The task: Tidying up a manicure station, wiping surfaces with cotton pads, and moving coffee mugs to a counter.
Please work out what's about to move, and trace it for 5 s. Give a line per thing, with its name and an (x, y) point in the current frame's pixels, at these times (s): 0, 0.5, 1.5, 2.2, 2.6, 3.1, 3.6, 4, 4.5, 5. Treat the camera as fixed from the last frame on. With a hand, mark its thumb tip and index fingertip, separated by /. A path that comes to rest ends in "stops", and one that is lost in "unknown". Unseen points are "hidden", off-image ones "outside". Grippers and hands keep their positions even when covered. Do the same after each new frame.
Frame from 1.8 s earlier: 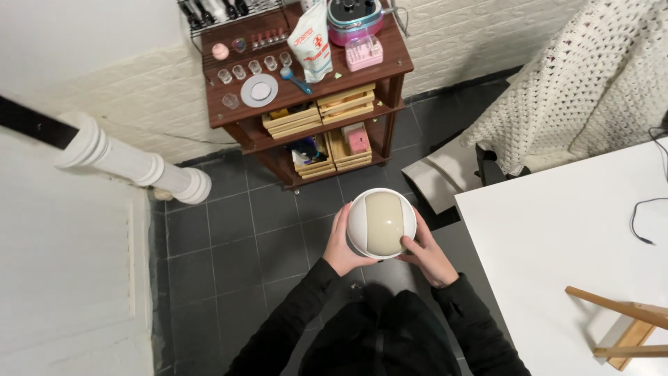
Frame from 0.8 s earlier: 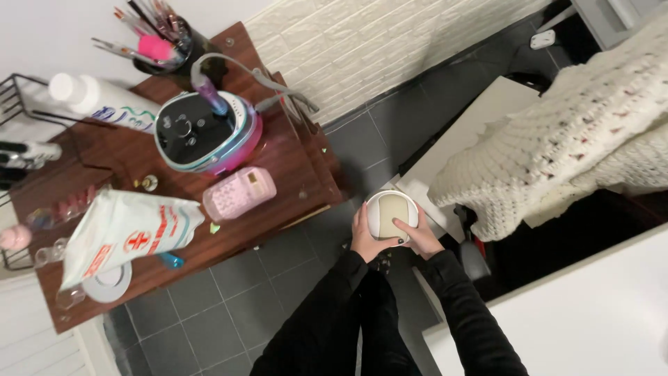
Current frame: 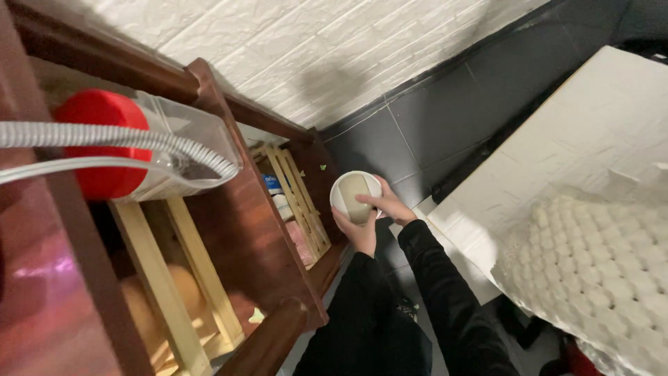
small white bin with beige swing lid: (356, 197) (340, 205) (283, 262) stops
left hand: (375, 209)/(332, 206) (383, 254)/(373, 244) outside outside outside outside outside outside outside outside
right hand: (359, 196)/(369, 175) (336, 207)/(351, 182) outside outside outside unknown

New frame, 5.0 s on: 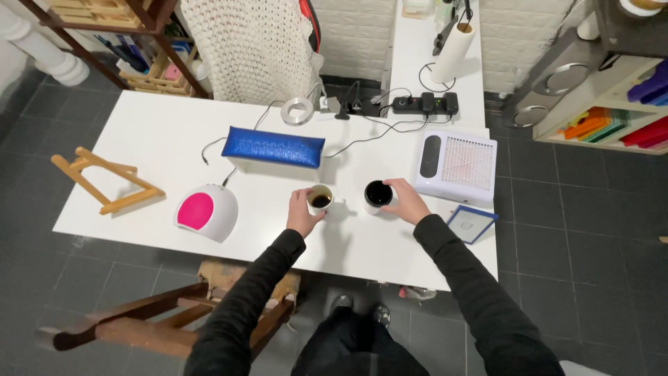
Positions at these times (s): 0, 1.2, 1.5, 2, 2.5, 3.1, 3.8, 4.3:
white coffee mug: (319, 200) (416, 241) (506, 258) (623, 201) outside (667, 72) (655, 40) (654, 39)
pink tumbler with black lid: (377, 196) (479, 245) (569, 276) (653, 243) outside outside outside outside
left hand: (323, 211)/(312, 189) (437, 249)/(441, 215) (539, 269)/(547, 237) outside outside outside outside outside
right hand: (381, 207)/(383, 182) (506, 256)/(508, 217) (611, 290)/(620, 253) outside outside outside outside outside

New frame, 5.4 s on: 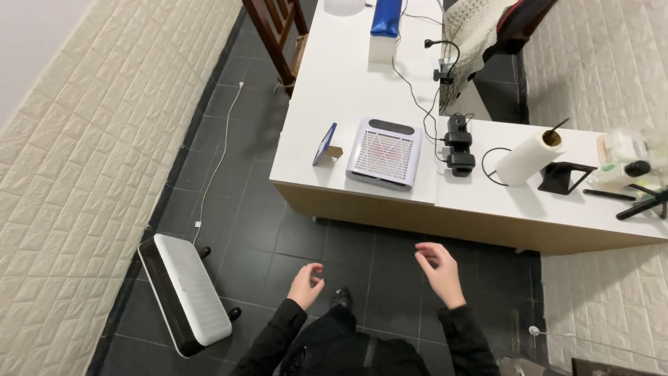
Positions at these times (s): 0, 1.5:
white nail dust collector: (384, 154) (400, 61)
left hand: (325, 283)/(323, 269) (388, 121)/(373, 125)
right hand: (420, 257)/(420, 249) (423, 47)/(415, 59)

